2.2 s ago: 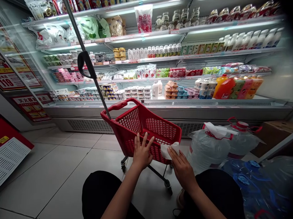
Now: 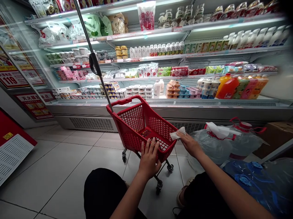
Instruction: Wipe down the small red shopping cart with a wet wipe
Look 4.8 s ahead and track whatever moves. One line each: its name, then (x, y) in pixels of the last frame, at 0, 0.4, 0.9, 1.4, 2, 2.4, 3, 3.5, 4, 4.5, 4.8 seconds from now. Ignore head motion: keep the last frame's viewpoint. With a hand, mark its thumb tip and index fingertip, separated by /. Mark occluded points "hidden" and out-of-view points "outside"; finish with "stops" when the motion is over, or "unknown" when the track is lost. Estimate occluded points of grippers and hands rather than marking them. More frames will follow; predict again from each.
white wet wipe: (178, 134) (167, 147) (175, 136) (168, 140) (170, 142) (160, 149) (162, 148) (171, 136) (164, 148) (168, 140) (160, 148)
left hand: (158, 159)/(159, 143) (156, 160)/(157, 143) (156, 160)/(158, 142) (159, 159)/(160, 142) (155, 157)/(150, 141) (152, 158)/(150, 142) (153, 159)/(153, 142) (149, 160)/(155, 145) stops
right hand: (181, 140)/(175, 133) (172, 156)/(164, 147) (178, 144)/(172, 135) (174, 147)/(166, 141) (173, 150)/(166, 141) (168, 157)/(159, 149) (167, 158)/(161, 148) (174, 143)/(169, 134) (171, 156)/(164, 147) (171, 148)/(166, 139) (165, 156)/(158, 147)

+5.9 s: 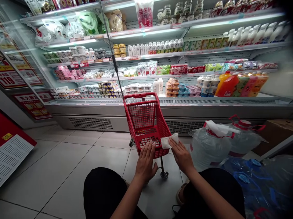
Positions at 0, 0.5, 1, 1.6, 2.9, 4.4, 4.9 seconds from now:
small red shopping cart: (146, 126) (146, 125) (146, 125) (151, 127) stops
white wet wipe: (169, 141) (162, 146) (166, 142) (159, 144) (156, 139) (160, 138) (162, 140)
left hand: (153, 162)/(156, 144) (151, 161)/(156, 144) (151, 160)/(154, 143) (147, 158)/(148, 143) (152, 158)/(148, 143) (153, 158)/(152, 144) (156, 159)/(158, 145)
right hand: (173, 149)/(169, 140) (169, 153)/(161, 145) (167, 148)/(163, 143) (168, 148)/(158, 142) (163, 144)/(154, 138) (164, 146)/(157, 138) (168, 146)/(161, 138)

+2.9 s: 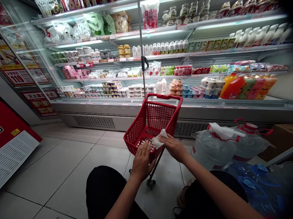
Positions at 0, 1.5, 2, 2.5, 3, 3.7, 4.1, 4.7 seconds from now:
white wet wipe: (159, 139) (163, 139) (165, 140) (163, 137) (162, 136) (156, 136) (160, 133) (156, 135)
left hand: (154, 158)/(151, 143) (156, 158)/(155, 144) (158, 159)/(161, 145) (158, 159)/(160, 144) (156, 158)/(156, 143) (150, 154)/(143, 140) (151, 156)/(151, 143) (150, 156)/(150, 143)
right hand: (166, 145)/(157, 138) (167, 147)/(160, 139) (171, 147)/(164, 139) (169, 143)/(161, 137) (164, 143)/(158, 139) (161, 143)/(154, 135) (166, 139)/(158, 132) (162, 141)/(154, 135)

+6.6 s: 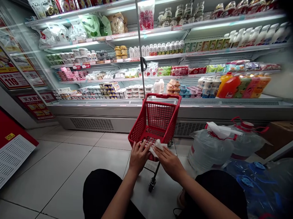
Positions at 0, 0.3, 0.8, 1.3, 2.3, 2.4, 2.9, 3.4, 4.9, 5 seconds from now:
white wet wipe: (157, 148) (163, 148) (176, 146) (173, 150) (169, 146) (169, 146) (174, 142) (166, 148) (177, 143) (175, 145)
left hand: (149, 152)/(151, 143) (147, 150)/(150, 139) (158, 156)/(159, 142) (168, 164)/(166, 148) (164, 160)/(162, 148) (164, 161)/(162, 148) (163, 160)/(163, 147) (160, 158)/(162, 144) (172, 166)/(177, 149) (171, 165)/(178, 149)
right hand: (161, 158)/(152, 149) (169, 157)/(160, 148) (181, 154)/(174, 145) (174, 160)/(168, 149) (170, 154)/(164, 144) (169, 154)/(164, 144) (179, 150)/(173, 141) (169, 159)/(162, 149) (177, 154)/(174, 143) (174, 158)/(171, 147)

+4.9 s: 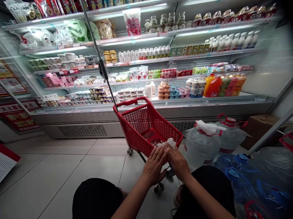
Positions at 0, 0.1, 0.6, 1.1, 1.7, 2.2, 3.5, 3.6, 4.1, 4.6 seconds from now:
small red shopping cart: (147, 129) (146, 129) (145, 130) (145, 131) (143, 133) (143, 135) stops
white wet wipe: (168, 144) (167, 147) (170, 144) (168, 144) (167, 142) (176, 143) (153, 139) (153, 138) (154, 137) (171, 139)
left hand: (165, 168)/(168, 150) (164, 166)/(168, 150) (157, 152)/(158, 136) (157, 152)/(161, 137) (154, 151)/(157, 136) (144, 148)/(149, 135) (144, 147)/(146, 134) (143, 147)/(144, 134) (149, 148)/(146, 134) (145, 149)/(148, 135)
right hand: (169, 155)/(165, 145) (166, 159)/(162, 149) (170, 153)/(167, 143) (169, 154)/(165, 144) (165, 149)/(162, 139) (177, 151)/(174, 141) (152, 146)/(148, 136) (152, 146)/(147, 137) (151, 143)/(147, 134) (171, 143)/(167, 136)

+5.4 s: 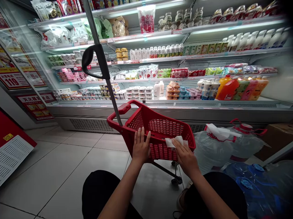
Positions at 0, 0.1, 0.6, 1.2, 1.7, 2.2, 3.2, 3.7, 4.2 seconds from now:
small red shopping cart: (151, 133) (151, 133) (150, 133) (148, 132) (148, 132) (148, 131) (142, 132) (138, 132) (139, 131)
white wet wipe: (175, 142) (180, 144) (170, 140) (181, 149) (167, 150) (167, 151) (171, 148) (171, 144) (166, 152)
left hand: (149, 145)/(150, 131) (150, 146)/(150, 131) (156, 150)/(161, 136) (157, 151)/(161, 135) (153, 153)/(157, 138) (158, 156)/(160, 140) (156, 156)/(157, 139) (158, 162)/(159, 144) (157, 159)/(159, 143)
right hand: (176, 150)/(172, 139) (179, 151)/(176, 140) (169, 148)/(164, 138) (179, 156)/(176, 144) (171, 160)/(164, 149) (168, 160)/(160, 148) (171, 159)/(167, 148) (175, 152)/(169, 143) (171, 160)/(164, 151)

